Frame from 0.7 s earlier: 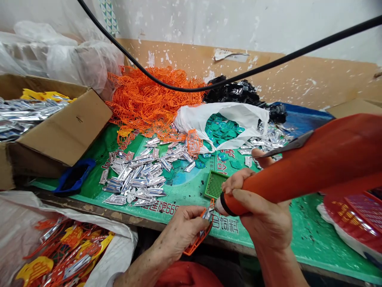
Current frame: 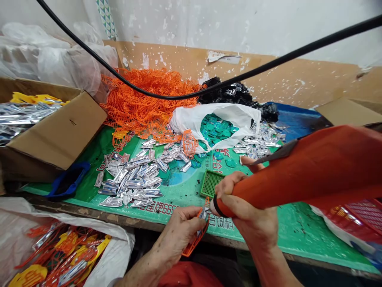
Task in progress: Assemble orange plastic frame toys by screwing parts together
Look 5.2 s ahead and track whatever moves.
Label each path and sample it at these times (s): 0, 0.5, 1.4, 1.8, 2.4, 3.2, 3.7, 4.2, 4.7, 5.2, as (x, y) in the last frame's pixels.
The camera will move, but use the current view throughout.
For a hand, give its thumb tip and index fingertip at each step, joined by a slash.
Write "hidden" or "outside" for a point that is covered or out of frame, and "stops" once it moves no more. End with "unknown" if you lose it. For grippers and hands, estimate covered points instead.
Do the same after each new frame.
orange electric screwdriver: hidden (285, 143) (273, 146) (271, 147) (303, 147) hidden hidden hidden hidden (302, 129)
orange plastic toy frame: (198, 230) (198, 222) (197, 213) (197, 212) (201, 213) (200, 216) (200, 218) (200, 222) (199, 221) (180, 205)
left hand: (211, 221)/(211, 228) (205, 215)/(202, 217) (203, 206)/(199, 210) (201, 206)/(200, 209) (202, 205)/(204, 196) (206, 207)/(208, 202) (212, 205)/(208, 203) (212, 205)/(211, 204) (208, 203)/(206, 206) (173, 194)/(176, 184)
right hand: (222, 192)/(242, 159) (235, 159)/(242, 160) (231, 161)/(239, 160) (230, 161)/(238, 159) (249, 164)/(257, 165) (220, 187)/(228, 177) (216, 189)/(221, 189) (204, 197)/(209, 194) (208, 200)/(216, 199) (245, 149)/(258, 146)

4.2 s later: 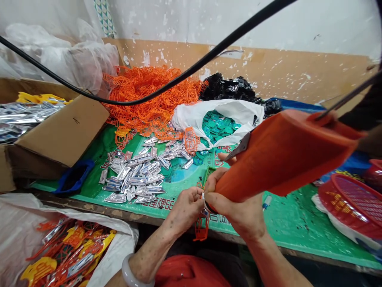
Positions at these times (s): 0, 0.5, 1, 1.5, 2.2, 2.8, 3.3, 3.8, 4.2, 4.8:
orange electric screwdriver: hidden hidden (307, 121) (322, 101) stops
orange plastic toy frame: (202, 217) (201, 216) (182, 201) (179, 208) (173, 204) (177, 201) (184, 195) (186, 191) (193, 187) (199, 195)
silver plastic side panel: hidden hidden hidden hidden hidden (192, 194) (191, 190) (188, 192) (193, 192) (197, 212)
left hand: (214, 201)/(213, 200) (210, 199)/(208, 201) (175, 190)/(178, 181) (173, 176)/(185, 184) (164, 177)/(177, 181) (165, 175)/(178, 179) (174, 177)/(177, 174) (189, 193)/(196, 195) (193, 194)/(197, 189) (198, 212)/(202, 208)
right hand: (206, 192)/(211, 189) (210, 194)/(218, 194) (247, 144)/(261, 141) (197, 162)/(195, 159) (185, 169)/(181, 173) (194, 202)/(182, 188) (194, 190)/(195, 183) (192, 198)/(186, 193) (201, 195)/(200, 196) (209, 214)/(207, 215)

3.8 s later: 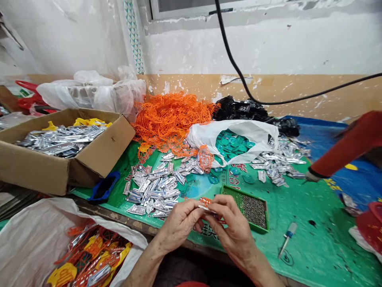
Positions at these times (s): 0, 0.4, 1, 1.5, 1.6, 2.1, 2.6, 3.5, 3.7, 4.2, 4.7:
orange electric screwdriver: (349, 145) (349, 145) (349, 145) (349, 145) (349, 145) (349, 145) (349, 145) (349, 145) (349, 145) (349, 145) (315, 138)
orange plastic toy frame: (205, 207) (211, 204) (217, 212) (219, 219) (219, 220) (221, 218) (222, 218) (216, 221) (208, 230) stops
silver plastic side panel: (207, 209) (211, 210) (215, 230) (218, 241) (216, 241) (218, 235) (216, 237) (219, 241) (212, 252) (210, 228) (207, 223)
left hand: (208, 209)/(214, 213) (211, 212)/(214, 206) (216, 231)/(220, 226) (219, 249)/(219, 237) (218, 248)/(219, 238) (210, 234)/(215, 231) (208, 237)/(217, 239) (207, 237)/(223, 233) (209, 250)/(218, 264) (210, 240)/(216, 250) (207, 234)/(215, 231)
right hand: (210, 215)/(205, 210) (219, 213)/(218, 214) (228, 234)/(226, 234) (234, 244)/(231, 246) (233, 243)/(231, 243) (235, 243)/(228, 236) (231, 245)/(226, 241) (225, 239)/(221, 241) (214, 251)/(216, 254) (203, 230)/(207, 232) (314, 144)/(320, 131)

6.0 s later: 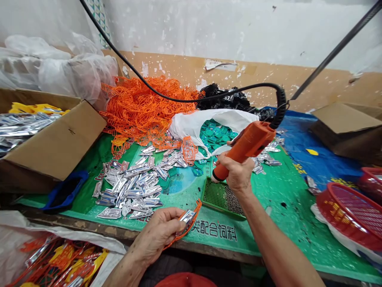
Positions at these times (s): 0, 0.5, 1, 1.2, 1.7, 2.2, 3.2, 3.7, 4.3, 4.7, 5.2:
orange electric screwdriver: (245, 149) (243, 150) (288, 153) (294, 173) (282, 174) (281, 178) (254, 152) (247, 153) (242, 154) (281, 148) (282, 178)
orange plastic toy frame: (188, 223) (192, 227) (194, 227) (196, 228) (194, 230) (195, 231) (185, 221) (190, 216) (192, 212) (193, 212) (193, 215)
silver plastic side panel: (187, 217) (191, 221) (196, 218) (196, 219) (197, 219) (197, 220) (181, 214) (187, 211) (191, 207) (193, 208) (197, 209)
left hand: (190, 224)/(191, 225) (194, 229)/(197, 226) (197, 229)/(203, 224) (199, 229)/(205, 224) (199, 230)/(204, 228) (199, 231)/(207, 227) (188, 214)/(180, 217) (191, 215)/(187, 216) (191, 210)/(193, 207) (193, 208)/(193, 209) (199, 209)/(197, 210)
right hand: (219, 155)/(223, 154) (217, 157)/(222, 155) (241, 164)/(249, 145) (238, 185)/(247, 157) (224, 190)/(233, 162) (218, 193)/(222, 185) (222, 160)/(227, 161) (219, 161)/(223, 160) (215, 161)/(220, 161) (235, 158)/(242, 150) (219, 189)/(226, 177)

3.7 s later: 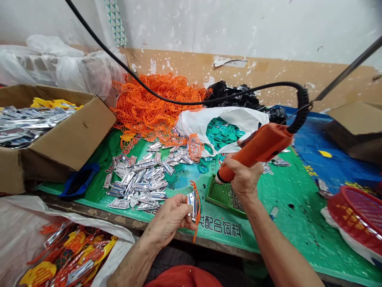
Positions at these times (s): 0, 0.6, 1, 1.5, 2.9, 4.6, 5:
orange electric screwdriver: (257, 150) (251, 150) (293, 143) (295, 163) (302, 202) hidden hidden
orange plastic toy frame: (196, 210) (197, 207) (198, 207) (198, 210) (200, 211) (123, 201) (125, 193)
silver plastic side panel: (192, 205) (196, 202) (199, 203) (202, 204) (202, 209) hidden hidden
yellow plastic toy part: (127, 136) (127, 136) hidden hidden hidden (107, 135) (117, 134)
left hand: (196, 209)/(192, 210) (197, 205)/(198, 202) (198, 203)/(198, 204) (204, 204)/(202, 205) (205, 202)/(202, 205) (110, 187)/(119, 192) unknown
right hand: (226, 158)/(230, 157) (222, 158)/(227, 158) (243, 155)/(251, 147) (227, 183)/(234, 172) (213, 205)/(222, 186) (118, 153)/(118, 148) (126, 146)/(125, 141)

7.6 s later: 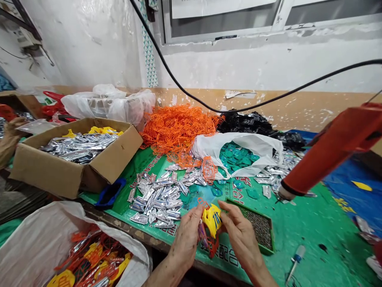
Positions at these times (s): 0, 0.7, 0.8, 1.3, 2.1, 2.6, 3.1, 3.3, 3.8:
orange plastic toy frame: (208, 232) (220, 218) (216, 214) (209, 220) (209, 219) (211, 218) (213, 219) (214, 219) (216, 225)
yellow plastic toy part: (212, 219) (236, 224) (239, 229) (239, 232) (237, 233) (240, 235) (243, 235) (242, 235) (234, 230)
left hand: (204, 205)/(211, 207) (212, 228)/(229, 213) (216, 235)/(237, 218) (230, 244)/(239, 225) (231, 247)/(239, 229) (227, 247)/(240, 230) (233, 250)/(242, 234) (232, 250)/(242, 234) (226, 248)/(241, 241)
right hand: (219, 211)/(215, 203) (246, 243)/(237, 201) (249, 251)/(238, 205) (245, 261)/(237, 211) (237, 257)/(235, 215) (245, 259)/(241, 217) (242, 258)/(241, 218) (239, 256)/(241, 218) (233, 240)/(235, 214)

